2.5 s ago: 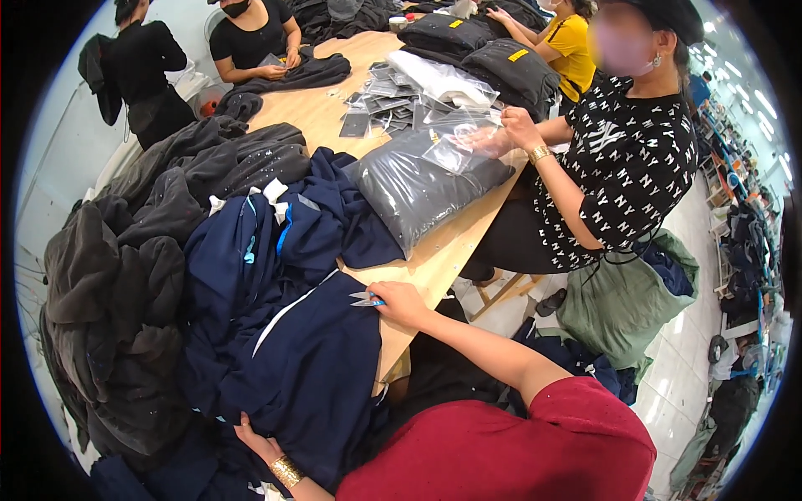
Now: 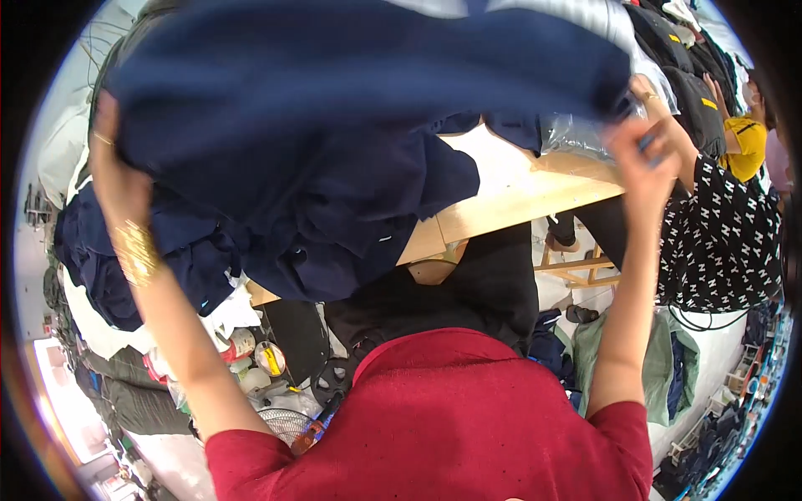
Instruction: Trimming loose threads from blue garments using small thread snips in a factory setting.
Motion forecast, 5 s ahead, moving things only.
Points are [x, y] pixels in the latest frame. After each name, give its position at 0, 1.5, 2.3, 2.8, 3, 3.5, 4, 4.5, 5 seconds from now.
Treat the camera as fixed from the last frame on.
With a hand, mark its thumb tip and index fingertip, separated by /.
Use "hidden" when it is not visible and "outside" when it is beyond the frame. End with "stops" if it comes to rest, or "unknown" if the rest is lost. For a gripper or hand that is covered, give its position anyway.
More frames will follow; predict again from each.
blue-handled thread snips: [650, 142] [563, 147] [565, 153] [549, 145] [545, 141] [709, 102] [580, 204] [562, 194] [502, 80]
navy shorts with white stripe: [363, 88] [372, 184] [375, 179] [378, 187] [367, 183] [414, 87] [398, 140] [392, 165] [389, 152]
left hand: [104, 109]/[121, 90] [253, 172]/[263, 167] [292, 241]/[273, 243] [219, 207]/[231, 199] [258, 170]/[254, 177] [148, 34]/[162, 22] [246, 199]/[247, 195] [302, 233]/[269, 198] [299, 164]/[259, 151]
right hand: [614, 126]/[615, 129] [541, 141]/[544, 144] [543, 148]/[540, 149] [526, 139]/[526, 146] [522, 143]/[526, 152] [704, 86]/[700, 90] [561, 200]/[564, 202] [546, 195]/[544, 191] [472, 84]/[486, 76]

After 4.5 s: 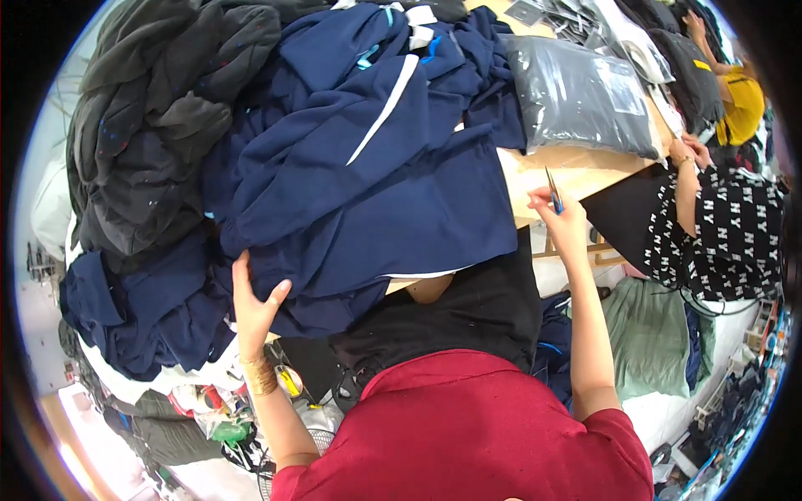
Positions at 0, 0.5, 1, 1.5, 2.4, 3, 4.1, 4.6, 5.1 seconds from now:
blue-handled thread snips: [554, 195] [472, 77] [542, 139] [423, 213] [390, 142] [390, 210] [459, 197] [376, 234] [435, 208]
navy shorts with white stripe: [370, 188] [361, 180] [361, 197] [356, 220] [361, 217] [365, 224] [348, 233] [331, 227] [354, 223]
left hand: [286, 282]/[249, 250] [268, 216]/[229, 207] [265, 256]/[249, 237] [339, 221]/[338, 217] [349, 205]/[342, 196] [340, 197]/[340, 195] [230, 257]/[237, 256] [270, 255]/[267, 241] [252, 244]/[244, 210]
right hand: [537, 200]/[534, 194] [438, 89]/[454, 75] [514, 138]/[526, 146] [400, 225]/[393, 183] [368, 169]/[373, 170] [381, 219]/[399, 194] [444, 209]/[456, 195] [356, 251]/[369, 227] [419, 214]/[416, 182]

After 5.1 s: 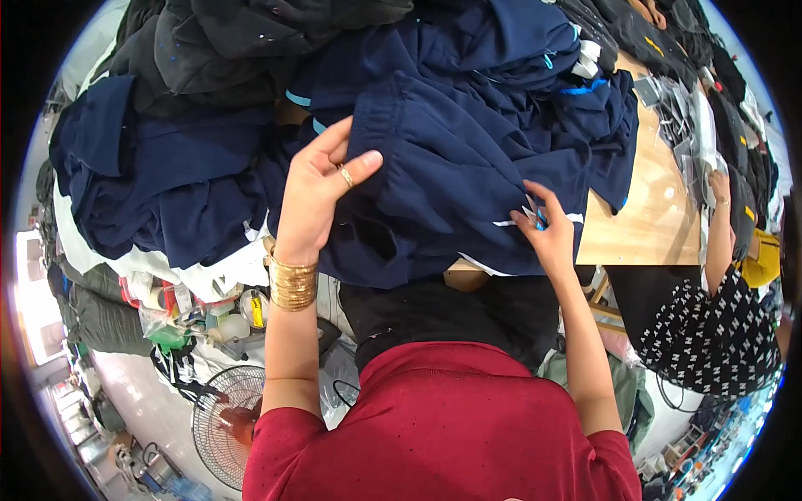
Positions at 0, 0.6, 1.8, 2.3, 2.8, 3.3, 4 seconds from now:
blue-handled thread snips: [536, 214] hidden [569, 261] [580, 272] [539, 267] [604, 236] [610, 266]
navy shorts with white stripe: [451, 188] [463, 149] [460, 166] [454, 167] [446, 164] [456, 151] [461, 167]
left hand: [377, 155]/[374, 113] [337, 74]/[331, 65] [308, 142]/[291, 110] [541, 263]/[546, 228] [491, 197]/[507, 206] [504, 172]/[521, 147] [542, 215]/[550, 197]
right hand: [517, 212]/[531, 183] [598, 130]/[593, 123] [553, 260]/[553, 250] [557, 263]/[562, 247] [524, 254]/[520, 238] [587, 218]/[585, 207] [594, 245]/[589, 233]

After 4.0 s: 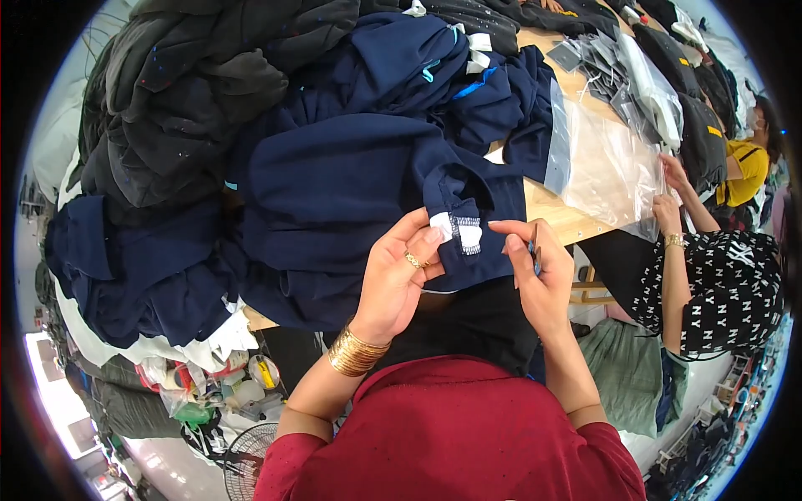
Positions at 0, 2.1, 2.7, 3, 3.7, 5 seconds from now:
blue-handled thread snips: [536, 253] [499, 294] [498, 293] [499, 294] [491, 293] [534, 273]
navy shorts with white stripe: [370, 207] [402, 202] [406, 200] [406, 202] [410, 200] [383, 201]
left hand: [434, 231]/[446, 209] [460, 241]/[466, 244] [461, 243]/[465, 242] [460, 244]/[467, 239] [461, 238]/[472, 239] [463, 245]/[461, 248]
right hand: [511, 237]/[502, 227] [487, 281]/[462, 276] [486, 282]/[460, 277] [488, 281]/[462, 274] [481, 280]/[460, 275] [514, 277]/[514, 271]

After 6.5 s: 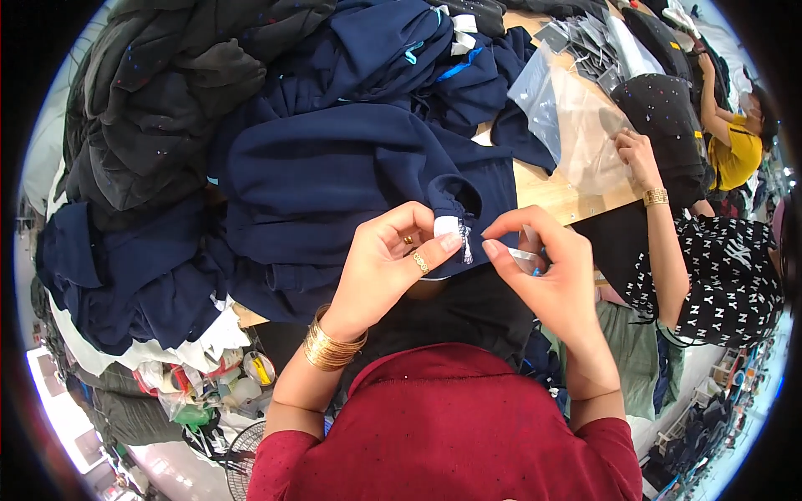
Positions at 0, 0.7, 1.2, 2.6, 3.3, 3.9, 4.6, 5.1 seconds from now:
blue-handled thread snips: [530, 254] [521, 258] [531, 247] [497, 237] [513, 246] [530, 282] [585, 267] [533, 287]
navy shorts with white stripe: [357, 190] [356, 193] [358, 194] [357, 205] [358, 204] [375, 203] [396, 193] [408, 189]
left hand: [454, 239]/[448, 239] [451, 238]/[455, 242] [421, 218]/[445, 226] [439, 256]/[440, 269] [442, 240]/[447, 252] [451, 237]/[465, 227] [487, 219]/[491, 203] [477, 219]/[476, 201]
right hand: [491, 251]/[501, 233] [481, 255]/[484, 248] [501, 233]/[486, 235] [464, 235]/[478, 252] [484, 263]/[498, 223] [482, 272]/[492, 251] [566, 248]/[553, 224] [515, 268]/[495, 276]

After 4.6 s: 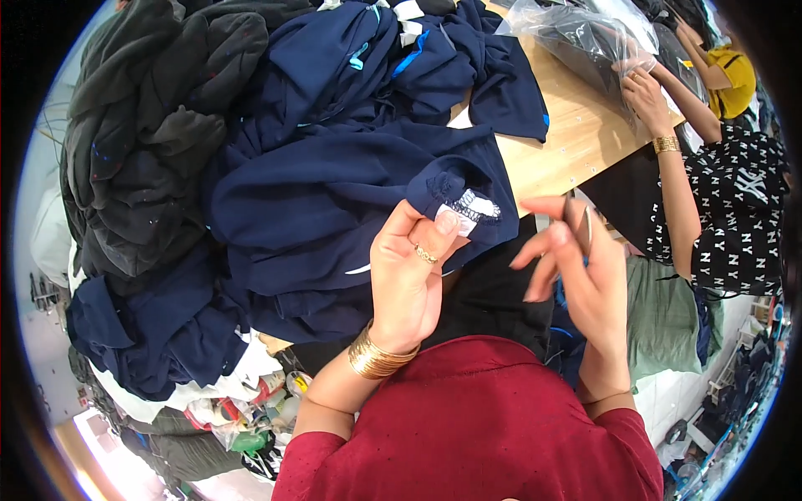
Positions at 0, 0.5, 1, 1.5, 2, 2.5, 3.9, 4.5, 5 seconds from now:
blue-handled thread snips: [574, 244] [513, 279] [491, 284] [491, 286] [488, 284] [485, 280] [541, 242] [533, 233] [533, 227]
left hand: [450, 216]/[452, 197] [436, 220]/[434, 201] [442, 235]/[438, 215] [444, 237]/[439, 218] [446, 237]/[441, 217] [445, 230]/[443, 213] [463, 242]/[446, 214] [465, 245]/[449, 221] [469, 247]/[457, 227]
right hand: [548, 228]/[529, 203] [487, 264]/[472, 274] [472, 264]/[453, 279] [472, 265]/[453, 281] [470, 262]/[452, 275] [467, 260]/[441, 263] [490, 244]/[501, 226] [489, 241]/[499, 226] [496, 245]/[504, 229]

